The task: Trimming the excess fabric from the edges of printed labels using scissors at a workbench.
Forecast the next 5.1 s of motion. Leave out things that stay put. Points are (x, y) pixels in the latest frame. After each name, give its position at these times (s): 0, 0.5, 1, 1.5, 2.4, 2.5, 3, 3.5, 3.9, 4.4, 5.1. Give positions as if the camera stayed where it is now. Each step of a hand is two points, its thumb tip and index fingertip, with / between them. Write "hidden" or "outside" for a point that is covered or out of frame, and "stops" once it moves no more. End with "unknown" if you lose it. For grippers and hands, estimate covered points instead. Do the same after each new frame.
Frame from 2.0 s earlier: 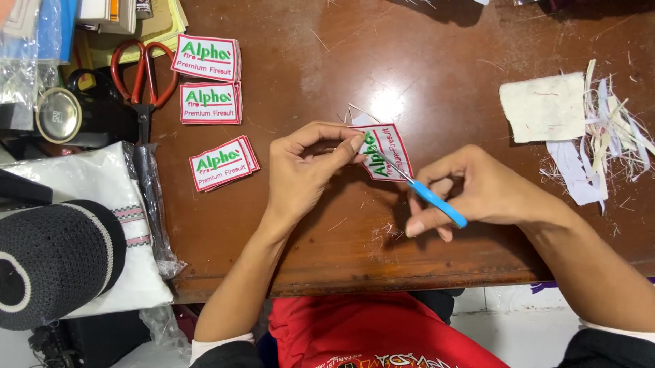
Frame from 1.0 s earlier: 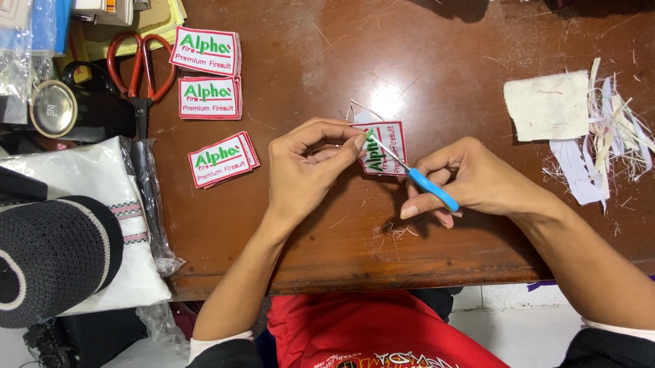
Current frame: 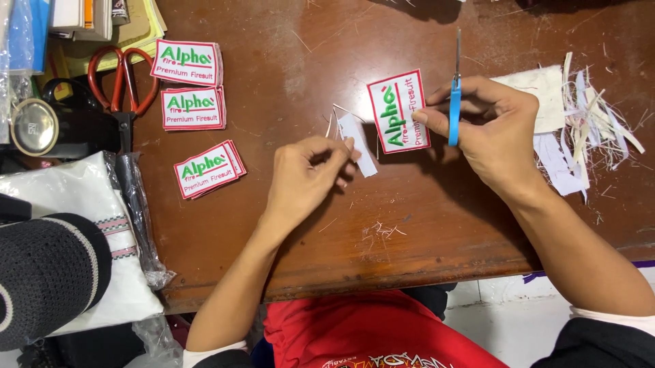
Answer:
white Alpha label with red border: (399, 111) (381, 137) (350, 130) (366, 142) (371, 151) (371, 153) (375, 147) (382, 136) (385, 141) (355, 112) (366, 120)
blue-handled scissors: (455, 90) (436, 110) (428, 119) (423, 134) (409, 149) (406, 152) (420, 146) (436, 131) (429, 136) (402, 169) (391, 163)
left hand: (351, 146)/(358, 155) (372, 168)/(366, 134) (349, 146)/(324, 114) (375, 148)/(366, 134) (371, 150)/(369, 143) (373, 150)/(373, 144) (373, 150)/(375, 148) (368, 147)/(368, 142) (368, 153)/(370, 150) (331, 126)/(343, 127) (342, 131)/(352, 135)
right hand: (417, 116)/(430, 102) (399, 139)/(409, 125) (394, 158)/(405, 139) (393, 148)/(402, 134) (387, 160)/(397, 143) (386, 161)/(397, 147) (390, 149)/(396, 138) (405, 131)/(412, 119) (404, 135)/(414, 126) (386, 212)/(389, 191) (374, 200)/(379, 194)

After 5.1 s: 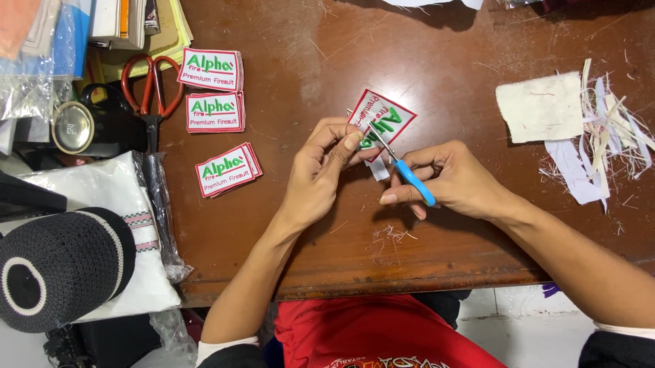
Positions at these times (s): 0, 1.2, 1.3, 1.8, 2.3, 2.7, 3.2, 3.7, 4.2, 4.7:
white Alpha label with red border: (378, 125) (427, 99) (421, 106) (387, 154) (387, 156) (385, 161) (378, 145) (379, 148) (387, 150) (412, 119)
blue-handled scissors: (401, 167) (490, 89) (482, 93) (434, 130) (426, 140) (426, 138) (404, 176) (402, 170) (431, 132) (460, 105)
left hand: (354, 135)/(364, 139) (378, 163)/(368, 145) (377, 160)/(361, 129) (384, 158)/(372, 139) (377, 148)/(375, 148) (371, 155)/(370, 156) (360, 138)/(361, 142) (363, 142)/(363, 144) (364, 150)/(369, 145) (377, 164)/(375, 170)
right hand: (385, 202)/(389, 197) (446, 103)/(455, 120) (438, 112)/(440, 112) (400, 151)/(408, 153) (397, 160)/(401, 160) (398, 160)/(402, 155) (391, 212)/(396, 207) (388, 207)/(394, 199) (402, 161)/(407, 137) (426, 127)/(436, 124)

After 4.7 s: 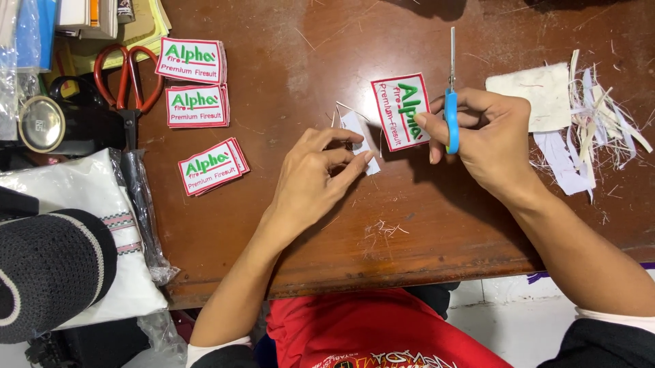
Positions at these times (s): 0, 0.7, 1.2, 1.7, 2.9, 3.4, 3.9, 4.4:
white Alpha label with red border: (402, 111) (370, 143) (372, 136) (370, 136) (395, 125) (360, 111) (378, 159) (376, 147)
blue-handled scissors: (451, 96) (430, 123) (391, 168) (392, 165) (383, 168) (429, 162) (428, 128) (408, 172)
left hand: (368, 158)/(365, 164) (347, 136)/(334, 103) (355, 136)/(348, 111) (351, 136)/(351, 118) (363, 141)/(348, 122) (333, 122)/(315, 105) (366, 146)/(358, 125) (382, 156)/(374, 141)
right hand: (417, 119)/(426, 116) (395, 150)/(403, 120) (380, 208)/(384, 192) (381, 203)/(387, 196) (370, 204)/(371, 192) (390, 177)/(412, 160) (396, 148)/(409, 132) (392, 167)/(401, 153)

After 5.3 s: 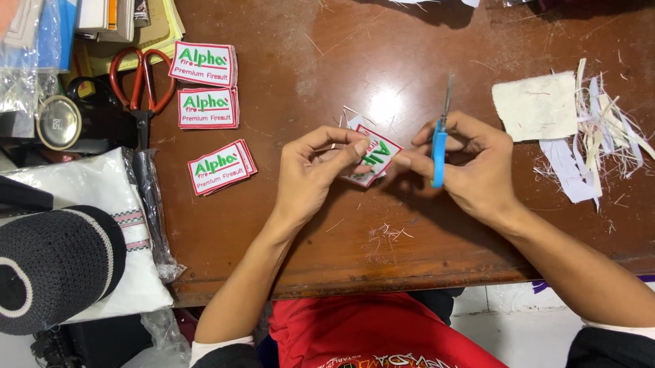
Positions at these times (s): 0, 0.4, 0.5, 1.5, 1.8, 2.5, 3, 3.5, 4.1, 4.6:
white Alpha label with red border: (369, 156) (361, 153) (366, 155) (379, 162) (422, 101) (369, 156) (370, 150) (371, 150) (369, 152) (366, 142)
blue-handled scissors: (441, 132) (401, 175) (398, 175) (432, 128) (496, 84) (423, 136) (400, 169) (399, 168) stops
left hand: (368, 148)/(366, 138) (359, 143)/(357, 134) (360, 145)/(358, 136) (378, 156)/(377, 146) (373, 153)/(377, 160) (361, 133)/(359, 120) (360, 135)/(360, 123) (358, 135)/(359, 125) (357, 134)/(357, 121) (354, 137)/(357, 127)
right hand: (396, 158)/(412, 140) (389, 215)/(397, 209) (387, 214)/(393, 209) (402, 152)/(407, 143) (449, 100)/(457, 104) (393, 171)/(398, 160) (388, 210)/(398, 207) (387, 207)/(394, 204) (386, 209)/(387, 203) (384, 208)/(385, 204)

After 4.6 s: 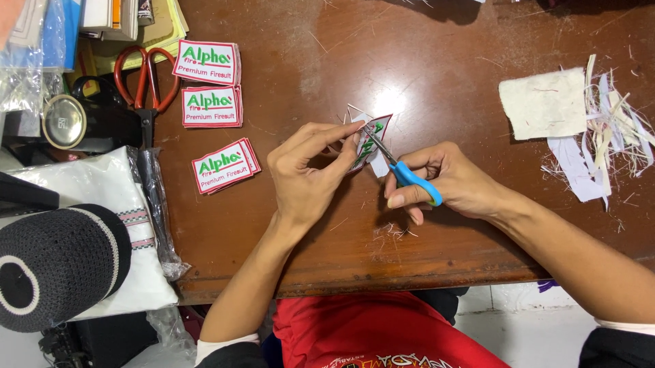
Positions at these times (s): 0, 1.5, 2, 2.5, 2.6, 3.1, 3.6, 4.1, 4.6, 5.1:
white Alpha label with red border: (368, 141) (382, 149) (373, 149) (371, 148) (370, 149) (380, 160) (387, 162) (384, 157) (383, 161) (379, 156)
blue-handled scissors: (397, 168) (391, 169) (396, 167) (419, 155) (451, 127) (437, 130) (429, 157) (437, 148) (447, 129) (401, 175)
left hand: (356, 136)/(360, 125) (364, 137)/(361, 124) (360, 135)/(359, 125) (357, 133)/(355, 122) (358, 131)/(358, 118) (379, 147)/(380, 141) (385, 151)/(388, 151) (375, 141)/(374, 135) (363, 143)/(369, 140) (353, 130)/(360, 130)
right hand: (387, 207)/(388, 203) (382, 214)/(377, 192) (385, 210)/(384, 195) (383, 180)/(394, 166) (411, 144)/(425, 124) (401, 153)/(407, 137) (400, 166)/(408, 150) (407, 153)/(415, 142) (411, 146)/(425, 128) (391, 218)/(398, 213)

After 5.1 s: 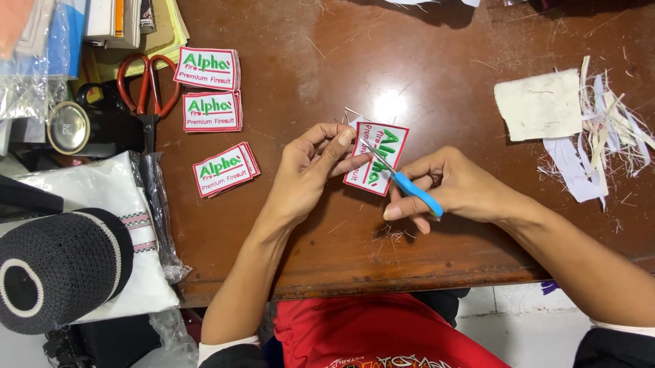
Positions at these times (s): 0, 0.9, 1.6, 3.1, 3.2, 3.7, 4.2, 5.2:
white Alpha label with red border: (376, 158) (377, 163) (395, 160) (377, 158) (376, 158) (376, 156) (380, 153) (389, 146)
blue-handled scissors: (398, 177) (399, 171) (436, 122) (404, 168) (404, 168) (397, 166) (390, 173) (391, 178)
left hand: (349, 133)/(358, 133) (357, 138)/(364, 138) (363, 147)/(371, 145) (363, 141)/(362, 124) (360, 139)/(360, 124) (359, 139)/(356, 123) (352, 134)/(358, 130) (356, 140)/(360, 136)
right hand: (388, 219)/(395, 214) (389, 210)/(394, 202) (409, 149)/(410, 143) (391, 209)/(400, 206) (392, 207)/(400, 205) (383, 208)/(385, 198) (378, 216)/(377, 197) (382, 219)/(382, 205)

